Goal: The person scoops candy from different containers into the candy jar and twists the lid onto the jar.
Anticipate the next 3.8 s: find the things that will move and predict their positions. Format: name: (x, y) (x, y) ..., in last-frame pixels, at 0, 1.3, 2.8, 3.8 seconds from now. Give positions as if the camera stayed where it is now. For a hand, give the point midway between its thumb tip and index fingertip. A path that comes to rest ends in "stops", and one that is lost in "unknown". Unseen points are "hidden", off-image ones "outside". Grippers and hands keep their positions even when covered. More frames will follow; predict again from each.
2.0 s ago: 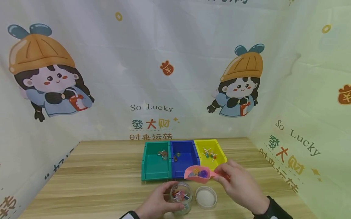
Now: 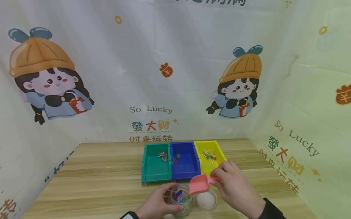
pink plastic scoop: (202, 183) (206, 158) (216, 162) (206, 156)
left hand: (178, 189) (153, 155) (142, 156) (143, 157)
right hand: (204, 176) (210, 157) (216, 158) (205, 155)

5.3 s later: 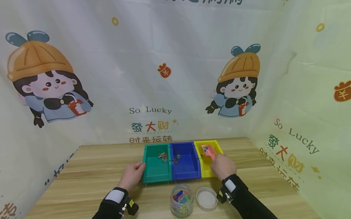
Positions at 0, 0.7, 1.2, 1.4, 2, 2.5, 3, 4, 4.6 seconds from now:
pink plastic scoop: (210, 152) (214, 151) (216, 151) (217, 150) (216, 154) (213, 161) (209, 166) (200, 182) (200, 183)
bunch of small lollipops: (207, 151) (213, 152) (218, 153) (219, 152) (218, 156) (216, 162) (212, 168) (202, 183) (182, 196)
left hand: (143, 158) (141, 158) (144, 157) (148, 159) (158, 169) (167, 178) (175, 189) stops
right hand: (209, 161) (214, 158) (218, 157) (219, 156) (221, 159) (219, 164) (216, 169) (208, 177) (207, 175)

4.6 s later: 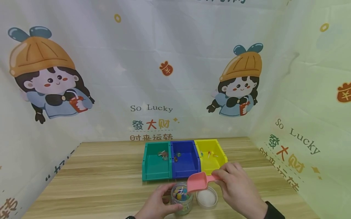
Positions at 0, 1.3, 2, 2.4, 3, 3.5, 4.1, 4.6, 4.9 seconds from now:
pink plastic scoop: (200, 181) (212, 160) (219, 160) (218, 163) stops
round white jar lid: (207, 197) (207, 197) (207, 197) (207, 197) (207, 197) (207, 197) (208, 194) (203, 181) (198, 177)
right hand: (207, 174) (217, 160) (221, 161) (218, 163) (218, 163) (203, 182) (199, 186) (194, 172) (189, 168)

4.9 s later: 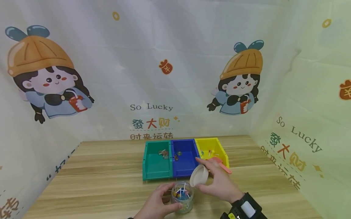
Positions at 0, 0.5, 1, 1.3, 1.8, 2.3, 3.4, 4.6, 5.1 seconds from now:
round white jar lid: (199, 176) (189, 176) (185, 183) (183, 188) (183, 191) stops
right hand: (190, 167) (184, 169) (176, 178) (174, 186) (173, 190) (176, 190) stops

